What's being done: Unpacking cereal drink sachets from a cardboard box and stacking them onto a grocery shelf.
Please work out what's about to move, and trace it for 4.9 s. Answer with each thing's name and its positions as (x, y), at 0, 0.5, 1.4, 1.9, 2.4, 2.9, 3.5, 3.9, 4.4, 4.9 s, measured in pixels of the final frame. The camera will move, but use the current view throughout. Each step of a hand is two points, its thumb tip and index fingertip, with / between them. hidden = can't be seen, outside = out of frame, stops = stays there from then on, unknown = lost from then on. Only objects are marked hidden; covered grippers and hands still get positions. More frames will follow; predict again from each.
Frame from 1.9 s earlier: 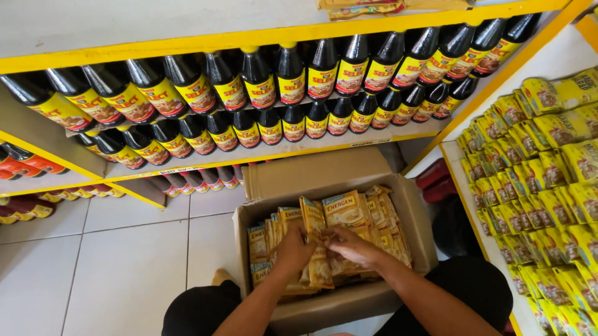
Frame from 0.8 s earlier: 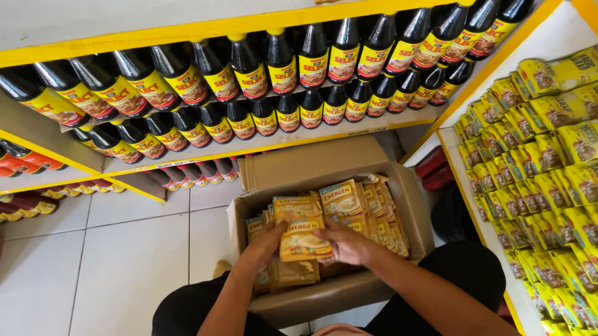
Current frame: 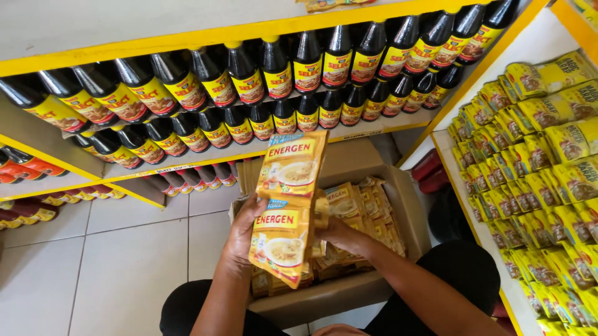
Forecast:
bundle of yellow Energen sachets: (285, 203) (288, 185) (305, 189) (316, 207) (331, 212) (316, 200) (314, 178) (296, 154) outside outside
left hand: (263, 203)/(278, 183) (261, 189)/(269, 172) (285, 190)/(284, 187) (298, 207)/(287, 177) (314, 220)/(297, 180) (300, 192)/(301, 178) (301, 184)/(300, 164) (283, 155)/(271, 123) outside outside
right hand: (310, 238)/(300, 221) (326, 234)/(323, 236) (343, 186)/(344, 186) (359, 192)/(325, 192) (339, 206)/(324, 196) (321, 204)/(318, 184) (336, 189)/(331, 168) (322, 153)/(314, 138) outside (264, 61)/(245, 8)

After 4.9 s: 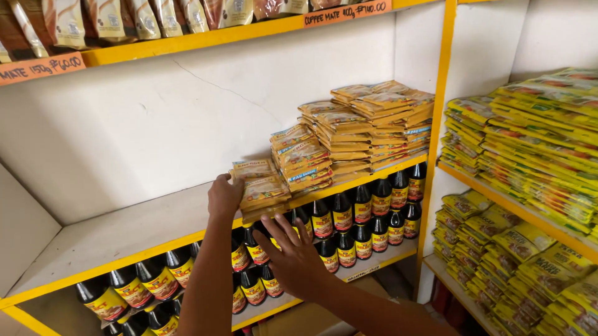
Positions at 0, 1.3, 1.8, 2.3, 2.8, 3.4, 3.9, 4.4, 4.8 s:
bundle of yellow Energen sachets: (260, 187) (272, 222) stops
left hand: (243, 176)/(229, 178) (251, 220)/(235, 206) outside outside outside outside outside outside outside
right hand: (272, 263)/(258, 235) (303, 301)/(295, 262) outside outside outside outside outside outside (357, 334)/(345, 332)

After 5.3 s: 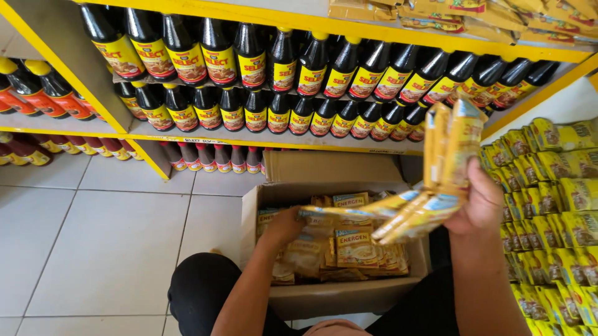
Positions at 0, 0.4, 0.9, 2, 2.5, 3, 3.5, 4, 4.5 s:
bundle of yellow Energen sachets: (441, 177) (390, 235) (341, 233) (331, 198) (337, 167) (345, 120) outside outside outside
left hand: (308, 221)/(304, 211) (310, 198)/(312, 183) (321, 206)/(328, 200) (323, 202)/(320, 186) unknown
right hand: (476, 161)/(452, 142) (433, 214)/(409, 200) (352, 227)/(350, 215) (353, 211)/(365, 181) unknown

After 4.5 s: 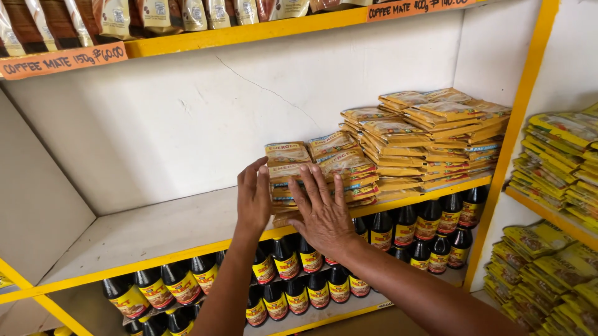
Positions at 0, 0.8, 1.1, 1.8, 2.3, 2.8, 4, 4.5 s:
bundle of yellow Energen sachets: (289, 171) (285, 184) (298, 214) stops
left hand: (264, 170)/(264, 164) (278, 203)/(264, 185) (297, 316)/(287, 291) outside outside outside outside outside
right hand: (289, 223)/(293, 178) (298, 251)/(289, 200) outside outside outside outside outside outside

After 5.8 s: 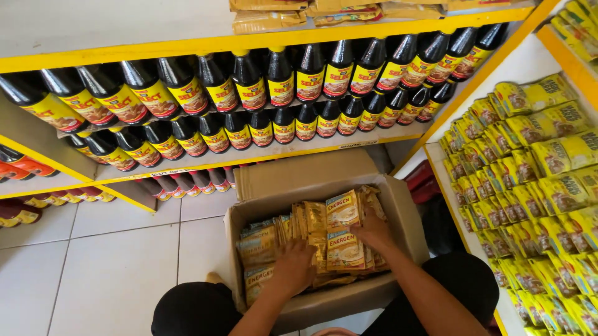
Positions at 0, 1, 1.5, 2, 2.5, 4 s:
bundle of yellow Energen sachets: (345, 231) (344, 238) (338, 233) (324, 241) (309, 226) (324, 178)
left hand: (313, 268)/(314, 248) (320, 242)/(303, 213) (304, 228)/(312, 230) (321, 241)/(319, 230) (299, 223)/(311, 217) unknown
right hand: (348, 228)/(364, 206) (360, 228)/(344, 212) (355, 220)/(342, 208) (336, 231)/(327, 216) (329, 236)/(319, 218) (375, 226)/(343, 167)

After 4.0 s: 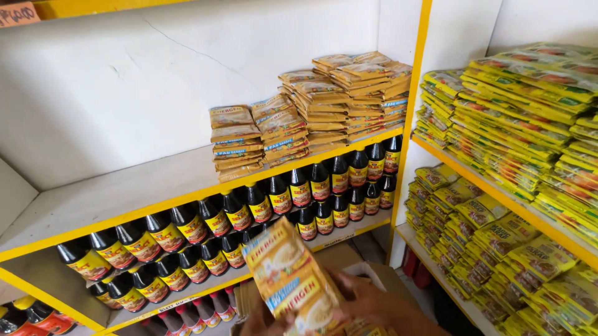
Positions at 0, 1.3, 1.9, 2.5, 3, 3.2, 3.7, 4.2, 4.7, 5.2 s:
bundle of yellow Energen sachets: (292, 282) (282, 122) (277, 105) (271, 100) (273, 114) (273, 114) (273, 114) hidden hidden hidden
right hand: (335, 314)/(310, 270) (307, 128)/(303, 121) (301, 147)/(298, 115) (299, 152)/(289, 117) (307, 209)/(301, 181) (328, 297)/(318, 281) outside outside outside outside

